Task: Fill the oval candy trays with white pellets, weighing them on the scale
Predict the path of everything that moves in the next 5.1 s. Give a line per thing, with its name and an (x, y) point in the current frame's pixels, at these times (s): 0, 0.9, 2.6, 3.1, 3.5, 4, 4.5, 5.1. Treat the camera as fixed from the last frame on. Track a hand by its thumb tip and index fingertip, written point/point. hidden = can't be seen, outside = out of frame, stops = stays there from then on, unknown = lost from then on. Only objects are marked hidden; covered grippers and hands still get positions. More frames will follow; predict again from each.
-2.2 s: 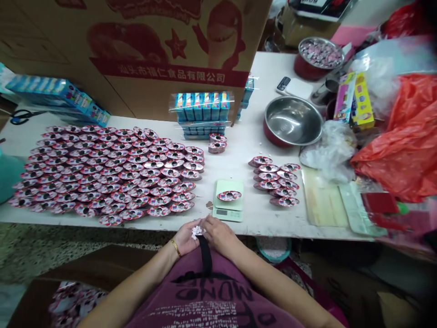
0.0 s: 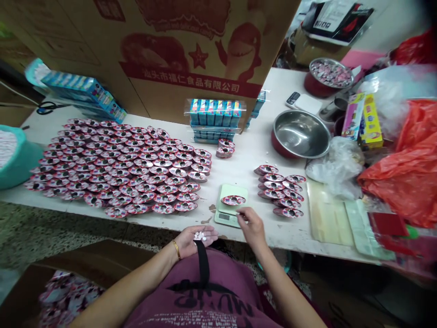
handful of white pellets: (200, 236) hidden (203, 225) (202, 228) (201, 231) (201, 235) stops
left hand: (206, 227)/(212, 230) (204, 223)/(210, 225) (208, 211)/(213, 214) (204, 223)/(211, 227) unknown
right hand: (238, 216)/(234, 214) (231, 206)/(228, 193) (231, 208)/(228, 209) unknown

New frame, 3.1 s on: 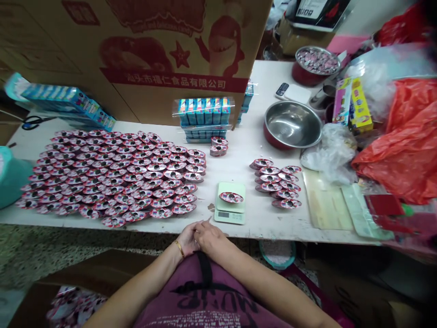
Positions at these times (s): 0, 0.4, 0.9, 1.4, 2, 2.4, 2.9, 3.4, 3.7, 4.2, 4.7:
oval pink candy tray: (231, 197) (231, 197) (231, 197) (231, 197) (231, 197) (231, 197) (203, 149) (190, 144) (193, 147) stops
oval pink candy tray: (218, 149) (218, 149) (218, 149) (218, 149) (218, 149) (218, 149) (218, 149) (218, 149) (216, 149) (226, 192) (232, 199)
handful of white pellets: (201, 230) (201, 233) (200, 236) (201, 239) (203, 237) (203, 233) (174, 236) (163, 240) (168, 233) (189, 225) (196, 235)

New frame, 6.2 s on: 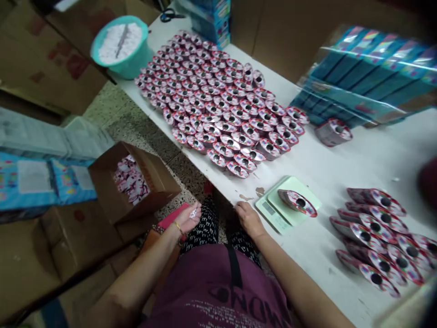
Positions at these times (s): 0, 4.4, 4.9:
left hand: (197, 205)/(199, 207) (178, 211)/(181, 215) (175, 270)/(177, 280)

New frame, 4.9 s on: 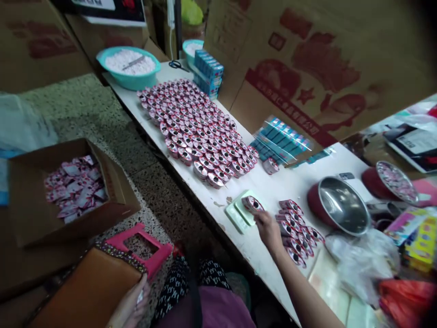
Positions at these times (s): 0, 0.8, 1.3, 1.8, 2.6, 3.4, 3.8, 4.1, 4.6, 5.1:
handful of white pellets: hidden hidden (221, 202) (239, 203) (227, 198) (230, 201) (230, 201) (231, 200) (225, 200) (221, 194)
left hand: (148, 275)/(146, 289) (237, 223)/(240, 228) (230, 200)/(232, 203) (245, 197)/(248, 204) (233, 194)/(236, 198) (236, 197)/(242, 201) (237, 198)/(242, 203) (237, 197)/(242, 202) (232, 198)/(237, 201) unknown
right hand: (255, 220)/(249, 218) (237, 239)/(234, 235) (225, 206)/(223, 203) (259, 204)/(256, 201) (263, 203)/(257, 195) (237, 209)/(233, 204) (246, 208)/(243, 205) (271, 205)/(268, 198) (245, 223)/(239, 220) (251, 205)/(252, 196)

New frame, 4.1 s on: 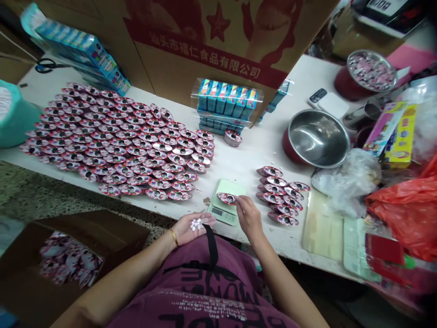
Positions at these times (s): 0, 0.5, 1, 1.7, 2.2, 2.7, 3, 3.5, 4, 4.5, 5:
oval pink candy tray: (227, 199) (227, 199) (227, 199) (221, 144) stops
oval pink candy tray: (233, 138) (233, 138) (233, 138) (233, 138) (240, 172) (232, 197) (232, 197) (232, 197) (232, 197) (232, 197) (222, 154)
handful of white pellets: (197, 224) (192, 226) (184, 223) (174, 218) (186, 208) (192, 215) (185, 224) (194, 226) (197, 225) (199, 223) (186, 225)
right hand: (238, 206)/(232, 199) (222, 236)/(217, 233) (219, 217)/(216, 206) (228, 144)/(228, 137) (247, 176)/(244, 175) (199, 219)/(196, 215) (193, 226)/(189, 222) (201, 227)/(198, 227) (205, 229)/(201, 230) (211, 221)/(208, 214) (226, 159)/(227, 151)

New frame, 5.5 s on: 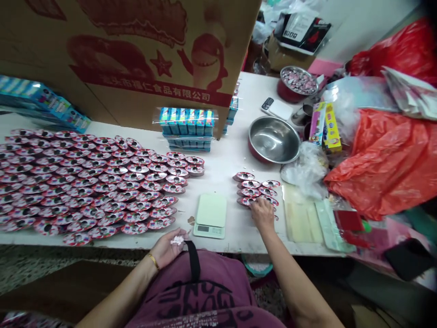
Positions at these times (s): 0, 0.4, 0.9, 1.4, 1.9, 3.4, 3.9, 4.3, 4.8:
oval pink candy tray: (247, 201) (244, 203) (208, 210) (212, 209) stops
handful of white pellets: (178, 241) (176, 244) (183, 236) (175, 254) (175, 252) (171, 254) stops
left hand: (182, 231)/(184, 232) (180, 234)/(183, 236) (183, 228)/(190, 225) (178, 240)/(184, 239) (179, 239)/(186, 239) (176, 244)/(179, 239) stops
right hand: (255, 209)/(254, 206) (252, 209)/(251, 207) (215, 215)/(213, 213) (183, 253)/(177, 251) (192, 243)/(187, 243) (227, 214)/(228, 201) (222, 217)/(224, 201) (222, 218)/(223, 202) (216, 217)/(218, 199)

